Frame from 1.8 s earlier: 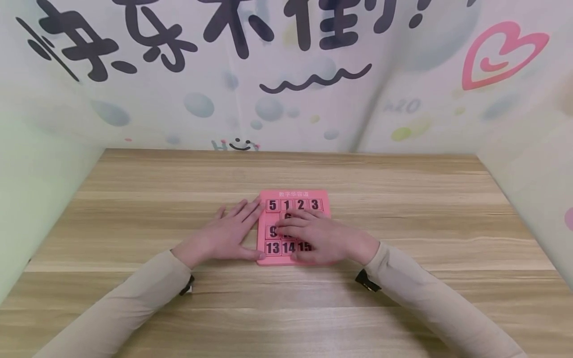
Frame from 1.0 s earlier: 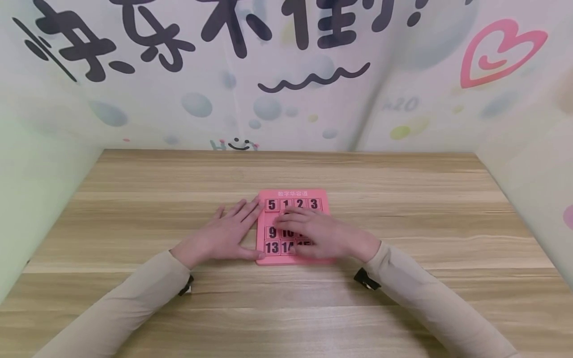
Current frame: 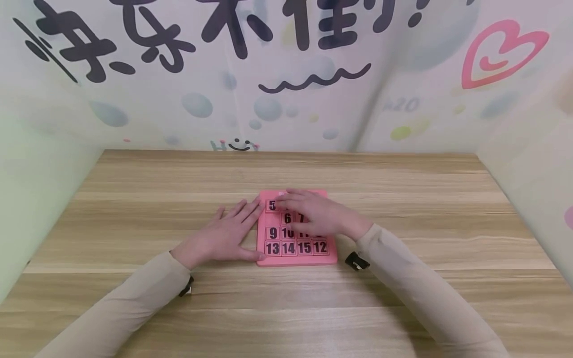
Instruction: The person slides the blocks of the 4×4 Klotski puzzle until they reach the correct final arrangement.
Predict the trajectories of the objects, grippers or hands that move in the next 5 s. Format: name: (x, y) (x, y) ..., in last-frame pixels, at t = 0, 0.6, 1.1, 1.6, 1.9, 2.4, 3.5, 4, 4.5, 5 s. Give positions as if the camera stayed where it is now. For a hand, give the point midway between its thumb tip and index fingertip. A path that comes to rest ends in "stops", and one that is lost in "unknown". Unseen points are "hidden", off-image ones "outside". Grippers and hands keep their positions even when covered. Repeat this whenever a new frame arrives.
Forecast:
pink tile number 5: (272, 206) (272, 206) (272, 208) (272, 212) (273, 215) stops

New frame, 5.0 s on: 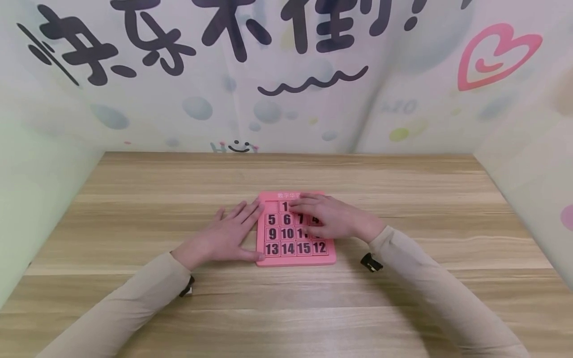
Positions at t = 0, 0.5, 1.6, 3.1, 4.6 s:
pink tile number 1: (284, 207) (281, 207) (271, 207) stops

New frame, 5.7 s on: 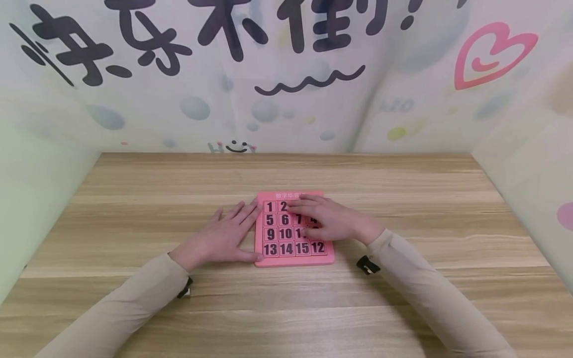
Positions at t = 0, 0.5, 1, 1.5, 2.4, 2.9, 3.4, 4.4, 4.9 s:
pink tile number 3: hidden hidden hidden (312, 206) (310, 206) (308, 206) (304, 206) (298, 206) (298, 206)
right hand: (294, 219) (295, 219) (302, 215) (315, 214) (321, 218) (319, 217) unknown

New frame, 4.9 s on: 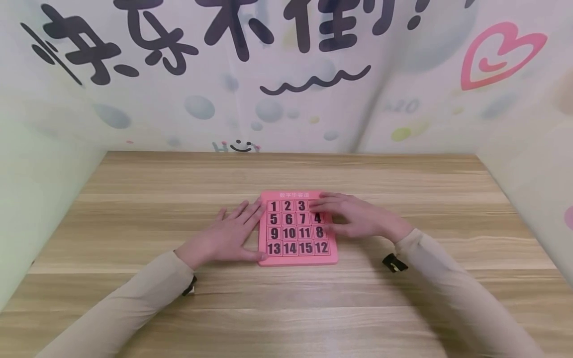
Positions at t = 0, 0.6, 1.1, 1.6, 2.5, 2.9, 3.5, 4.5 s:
pink tile number 4: (318, 218) (318, 218) (317, 218) (317, 217) (316, 209) stops
right hand: (316, 219) (327, 224) (329, 230) (329, 230) (328, 220) (327, 218) (327, 218) (331, 230)

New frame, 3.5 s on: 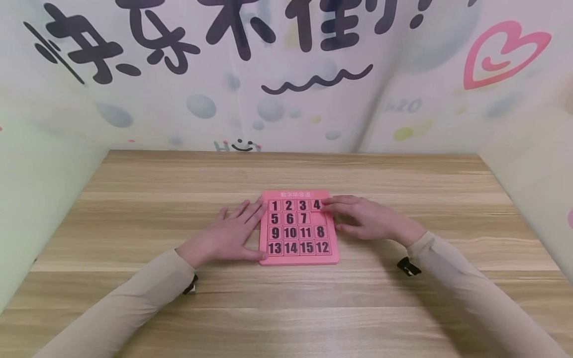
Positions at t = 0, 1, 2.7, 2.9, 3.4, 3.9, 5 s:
pink tile number 8: (321, 232) (321, 232) (320, 230) (320, 229) (319, 224) (318, 219) (319, 218)
right hand: (328, 218) (332, 230) (332, 242) (332, 241) (331, 236) (330, 231) (332, 241)

